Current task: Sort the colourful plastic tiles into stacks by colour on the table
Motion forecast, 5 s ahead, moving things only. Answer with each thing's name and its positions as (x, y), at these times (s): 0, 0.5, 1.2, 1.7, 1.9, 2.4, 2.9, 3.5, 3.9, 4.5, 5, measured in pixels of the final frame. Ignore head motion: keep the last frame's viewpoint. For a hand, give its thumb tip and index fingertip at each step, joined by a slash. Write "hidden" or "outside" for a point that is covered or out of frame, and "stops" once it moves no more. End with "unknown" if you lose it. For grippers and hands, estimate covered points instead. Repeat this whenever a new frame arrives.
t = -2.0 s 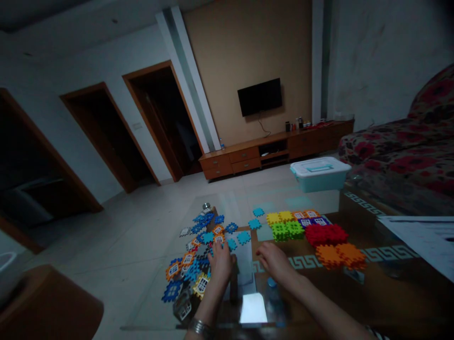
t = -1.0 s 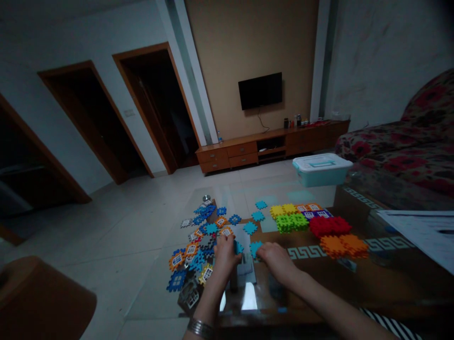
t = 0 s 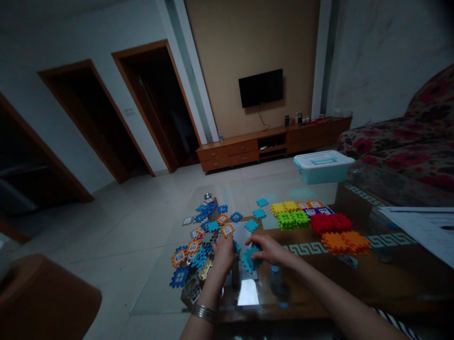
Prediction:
light blue square tile: (251, 254) (251, 264) (297, 244) (304, 243) (303, 245) (301, 235) (306, 233) (306, 233) (306, 233) (306, 233) hidden
light blue square tile: (248, 264) (251, 269) (294, 247) (303, 247) (302, 247) (301, 239) hidden hidden hidden hidden hidden
light blue square tile: (251, 225) (251, 225) (251, 225) (251, 225) (251, 225) (251, 225) (253, 224) (246, 244) (263, 253) (272, 257) (302, 231)
light blue square tile: (259, 213) (259, 213) (259, 213) (259, 213) (259, 213) (259, 213) (259, 213) (260, 227) (262, 237) (265, 235) hidden
left hand: (233, 256)/(231, 240) (236, 255)/(234, 240) (279, 255)/(280, 250) (291, 253)/(293, 247) (290, 252)/(293, 247) (291, 246)/(295, 243) (258, 234)/(258, 227) (245, 265)/(251, 253) (237, 266)/(241, 253) (252, 240)/(256, 233) (268, 240)/(265, 232)
right hand: (255, 256)/(246, 248) (254, 277)/(243, 261) (305, 253)/(291, 235) (313, 254)/(296, 231) (311, 258)/(295, 234) (308, 232)/(303, 234) (268, 230)/(260, 226) unknown

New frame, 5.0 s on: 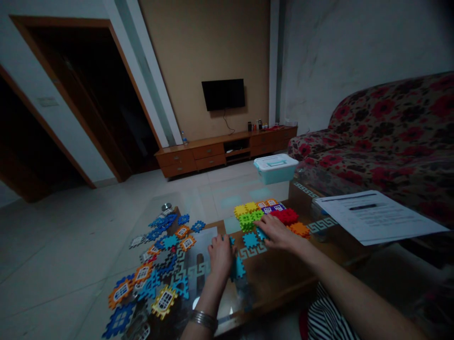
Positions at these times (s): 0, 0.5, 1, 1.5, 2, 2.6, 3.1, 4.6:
yellow window tile: (164, 300) (164, 300) (164, 300) (164, 300) (164, 300) (164, 300) (164, 300) (182, 257)
left hand: (231, 248)/(228, 240) (220, 251)/(220, 239) (219, 259)/(220, 245) (229, 264)/(225, 246) (247, 244)/(244, 228) (249, 246)/(248, 232) (245, 245)/(241, 231) (137, 280)/(137, 265)
right hand: (266, 239)/(254, 229) (237, 288)/(229, 267) (248, 258)/(239, 254) (248, 233)/(243, 234) (265, 221)/(260, 221) (269, 231)/(265, 226) (259, 236)/(252, 234) (190, 264)/(179, 254)

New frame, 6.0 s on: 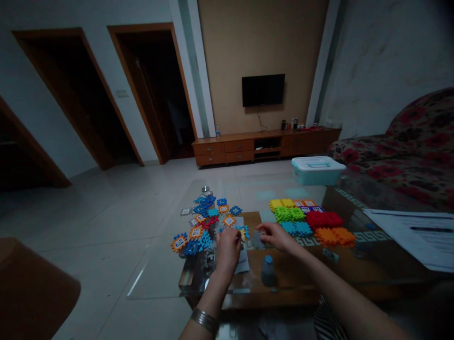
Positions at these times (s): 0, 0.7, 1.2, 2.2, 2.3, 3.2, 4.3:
grey square tile: (258, 241) (265, 244) (266, 242) (311, 248) (314, 247) stops
left hand: (237, 240)/(242, 239) (240, 247)/(238, 233) (249, 266)/(255, 238) (246, 269)/(249, 240) (247, 269)/(251, 243) (211, 259)/(214, 249) (215, 254)/(215, 243)
right hand: (262, 239)/(255, 232) (269, 259)/(259, 241) (267, 249)/(255, 227) (317, 262)/(300, 247) (320, 258)/(305, 247) (268, 255)/(258, 254) unknown

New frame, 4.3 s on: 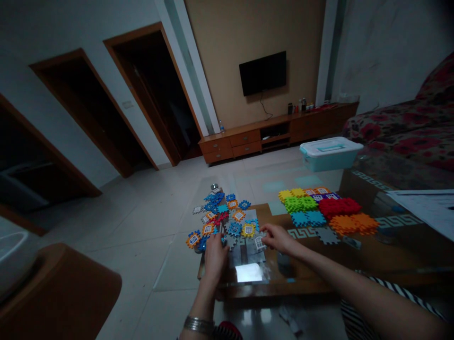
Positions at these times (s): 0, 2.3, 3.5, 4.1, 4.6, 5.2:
grey square tile: (231, 241) (262, 217) (310, 236) (307, 233) stops
left hand: (226, 246)/(226, 237) (220, 248)/(221, 242) (224, 252)/(221, 242) (225, 245)/(223, 238) (287, 238)/(290, 226) (301, 245)/(298, 230)

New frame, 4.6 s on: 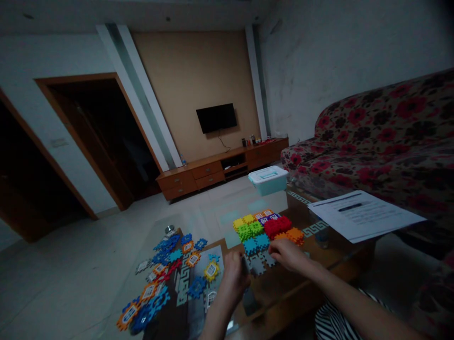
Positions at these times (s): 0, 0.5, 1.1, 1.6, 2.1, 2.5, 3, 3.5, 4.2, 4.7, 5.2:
grey square tile: (256, 265) (259, 263) (262, 262) (263, 257) (262, 258) (260, 262) (260, 264) (261, 261) hidden hidden hidden
left hand: (241, 278)/(244, 262) (256, 281)/(252, 264) (263, 280)/(258, 260) (264, 269)/(257, 257) (263, 268)/(256, 257) (261, 271)/(253, 260) (266, 280)/(251, 264) (264, 272)/(255, 261) (277, 264)/(271, 252) (277, 270)/(263, 247) (272, 263)/(261, 255)
right hand: (276, 257)/(270, 258) (282, 290)/(276, 286) (280, 264)/(267, 255) (278, 250)/(270, 242) (282, 242)/(276, 239) (277, 259)/(271, 258) (274, 261)/(271, 263) (278, 250)/(275, 252) (283, 244)/(278, 245) (288, 236)/(283, 238) (291, 276)/(285, 275)

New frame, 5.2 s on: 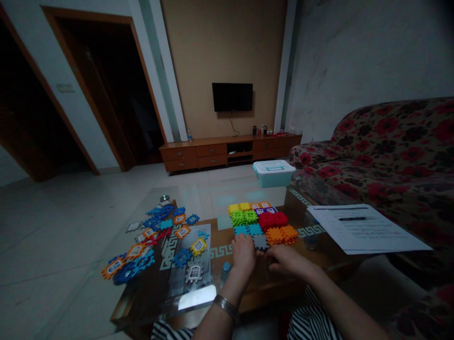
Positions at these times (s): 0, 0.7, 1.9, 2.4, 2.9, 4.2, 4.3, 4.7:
orange window tile: (135, 251) (135, 251) (126, 260) (128, 258) (201, 263) (205, 253) stops
orange window tile: (113, 267) (113, 267) (113, 267) (113, 267) (111, 273) (208, 264) (206, 260) (203, 262)
orange window tile: (182, 231) (182, 231) (182, 231) (182, 231) (182, 231) (213, 245) (209, 246) (209, 250)
left hand: (258, 252)/(249, 242) (226, 263)/(220, 251) unknown
right hand: (275, 269)/(269, 266) (250, 275)/(245, 276) (139, 263)/(136, 258) (135, 263)/(135, 247) (200, 259)/(193, 252) (206, 255)/(198, 236) (209, 262)/(200, 243) (206, 268)/(202, 250)

